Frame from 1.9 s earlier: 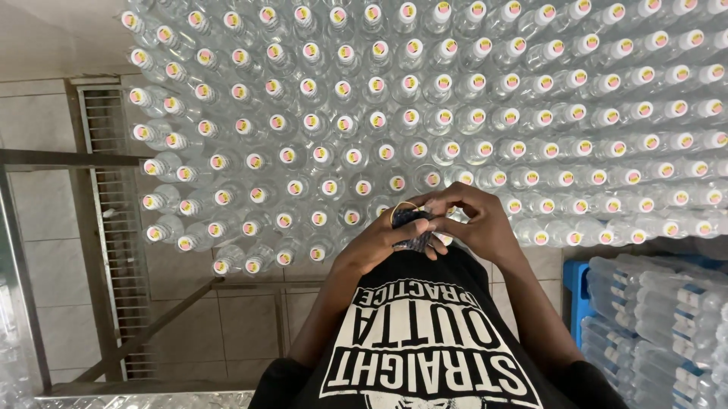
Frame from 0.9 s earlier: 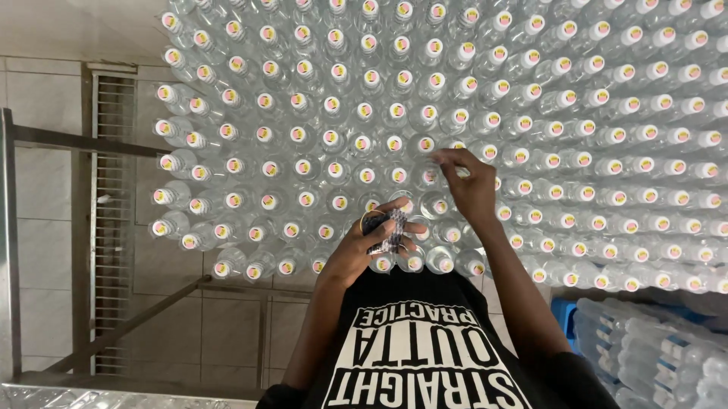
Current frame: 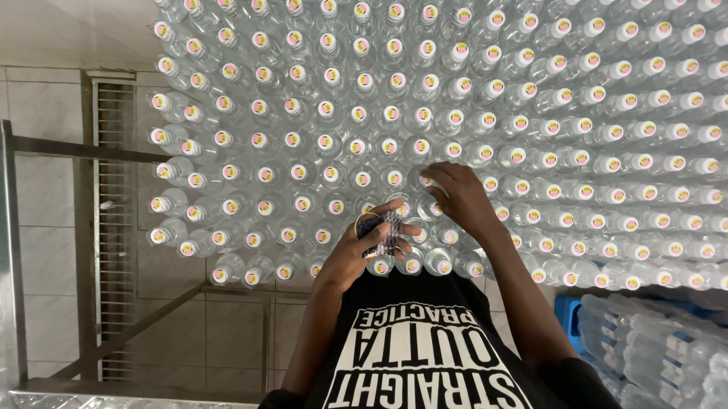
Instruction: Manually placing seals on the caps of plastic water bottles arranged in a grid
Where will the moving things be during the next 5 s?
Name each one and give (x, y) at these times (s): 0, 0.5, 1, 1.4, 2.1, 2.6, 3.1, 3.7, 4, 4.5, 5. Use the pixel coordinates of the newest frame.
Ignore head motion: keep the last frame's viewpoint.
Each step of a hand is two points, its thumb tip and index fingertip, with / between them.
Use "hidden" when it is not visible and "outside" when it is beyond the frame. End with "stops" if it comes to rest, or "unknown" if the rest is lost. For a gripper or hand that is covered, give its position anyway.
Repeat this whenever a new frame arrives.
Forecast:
clear plastic cap seal: hidden hidden hidden hidden hidden hidden (421, 226) (434, 175) (421, 138) (422, 146) (424, 147)
left hand: (386, 227)/(401, 201) (384, 229)/(399, 202) (379, 232)/(394, 204) (384, 234)/(398, 206) (386, 235)/(400, 208) (408, 246)/(420, 225) (409, 239)/(428, 217) (398, 225)/(412, 202) (382, 224)/(395, 198) (379, 225)/(391, 201) (388, 222)/(401, 198)
right hand: (426, 189)/(422, 174) (424, 194)/(419, 176) (428, 188)/(420, 180) (436, 195)/(417, 186) (428, 198)/(420, 179) (414, 250)/(412, 220) (420, 229)/(415, 210) (433, 181)/(432, 163) (426, 138)/(412, 129) (426, 157)/(432, 154) (421, 160)/(421, 137)

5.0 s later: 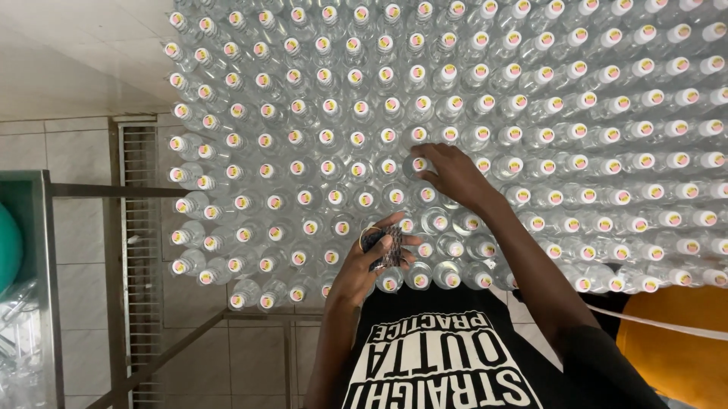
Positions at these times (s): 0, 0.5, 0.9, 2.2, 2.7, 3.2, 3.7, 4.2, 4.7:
clear plastic cap seal: hidden hidden (437, 232) (418, 133) stops
clear plastic cap seal: hidden hidden hidden hidden hidden hidden hidden (416, 246) (411, 198)
left hand: (388, 238)/(400, 214) (426, 259)/(437, 241) (425, 252)/(442, 228) (385, 247)/(397, 221) (387, 246)/(399, 220) (392, 247)/(404, 221) (423, 265)/(440, 238) (401, 256)/(417, 231) (387, 244)/(402, 218)
right hand: (418, 177)/(416, 155) (427, 263)/(424, 240) (436, 243)/(432, 221) (417, 145)/(410, 126) (417, 149)/(407, 128) (432, 165)/(432, 139) (431, 261)/(430, 243) (418, 259)/(409, 230) (420, 201)/(406, 182)

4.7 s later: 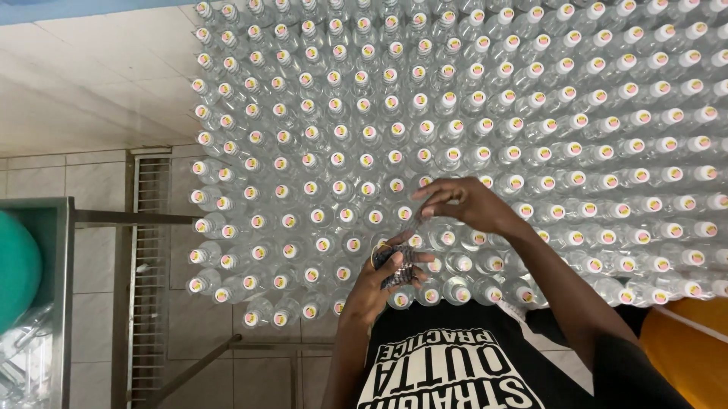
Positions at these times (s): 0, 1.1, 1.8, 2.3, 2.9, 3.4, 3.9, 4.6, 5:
clear plastic cap seal: (420, 211) (473, 211) outside outside outside (590, 179) (451, 119) (431, 110) (437, 104)
left hand: (398, 256)/(411, 232) (427, 240)/(434, 225) (403, 231)/(405, 220) unknown
right hand: (428, 214)/(414, 197) (483, 212)/(463, 204) outside outside outside (581, 187)/(581, 173) (450, 123)/(446, 113) (435, 111)/(426, 104) (435, 105)/(429, 100)

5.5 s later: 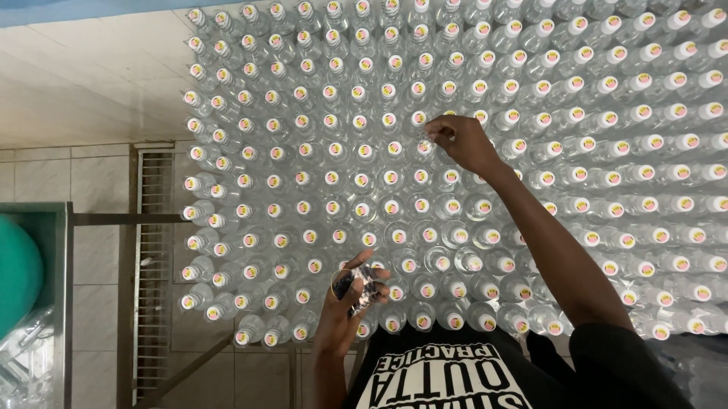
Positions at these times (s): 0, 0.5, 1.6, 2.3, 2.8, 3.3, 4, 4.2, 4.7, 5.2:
clear plastic cap seal: hidden hidden hidden hidden hidden (494, 357) (441, 132) (422, 109) (420, 120) (421, 127)
left hand: (358, 280)/(368, 252) (356, 280)/(367, 251) (314, 339)/(331, 320) (484, 330)/(516, 307) (543, 391)/(534, 320) (500, 392)/(518, 345) (392, 326)/(407, 290) (388, 323)/(399, 287) (389, 310)/(398, 280) (382, 313)/(392, 282)
right hand: (431, 135)/(425, 128) (426, 154)/(426, 148) unknown

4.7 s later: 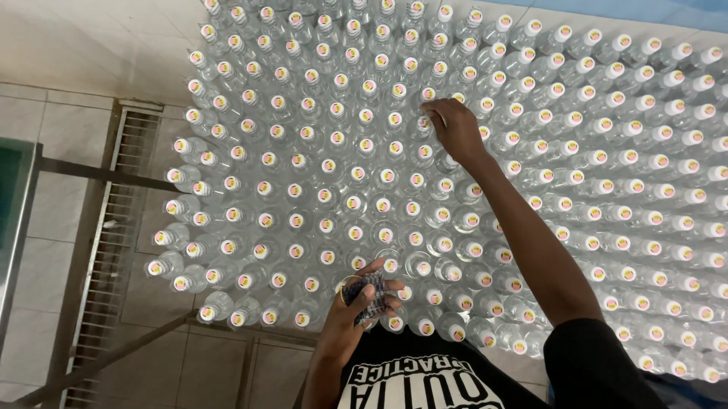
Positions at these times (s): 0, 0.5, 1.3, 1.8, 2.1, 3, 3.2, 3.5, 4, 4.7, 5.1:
clear plastic cap seal: hidden hidden hidden hidden hidden hidden hidden hidden (540, 363) (429, 331) (426, 331)
left hand: (369, 286)/(380, 262) (361, 289)/(373, 264) (370, 300)/(380, 275) (450, 306)/(449, 283) (513, 318)/(496, 295) (638, 381)/(634, 347) (608, 371)/(603, 336) (570, 375)/(566, 332) (532, 391)/(542, 342) (379, 315)/(366, 275) (395, 322)/(384, 279)
right hand: (429, 112)/(421, 107) (422, 131)/(425, 127) (480, 197)/(480, 177) outside (690, 377)/(709, 373) unknown

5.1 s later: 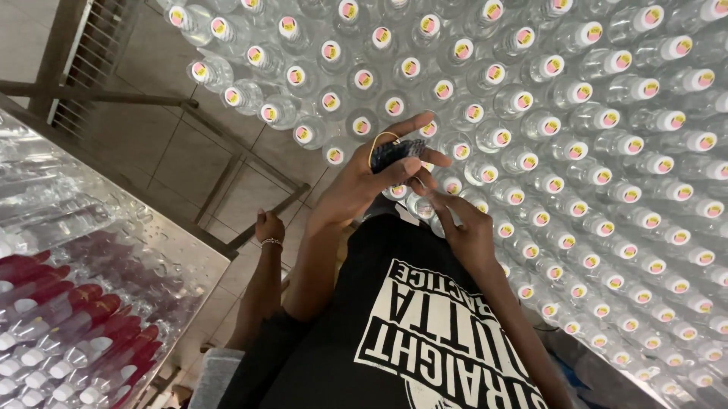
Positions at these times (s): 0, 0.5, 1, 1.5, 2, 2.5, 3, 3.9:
clear plastic cap seal: (423, 206) (424, 206) (425, 207) (424, 208) (455, 232) stops
clear plastic cap seal: hidden hidden hidden hidden hidden (474, 211) (449, 178) (475, 189)
left hand: (412, 163)/(422, 113) (417, 165)/(428, 119) (423, 165)/(438, 121) (429, 172)/(444, 130) (440, 188)/(462, 150) (457, 226)/(482, 195) (407, 174)/(422, 136) (435, 193)/(452, 158)
right hand: (435, 203)/(430, 195) (428, 215)/(427, 211) (425, 214)/(426, 214) (423, 215)/(420, 204) (471, 222)/(490, 202) (475, 217)/(493, 198) (454, 177)/(451, 170) (472, 205)/(475, 198)

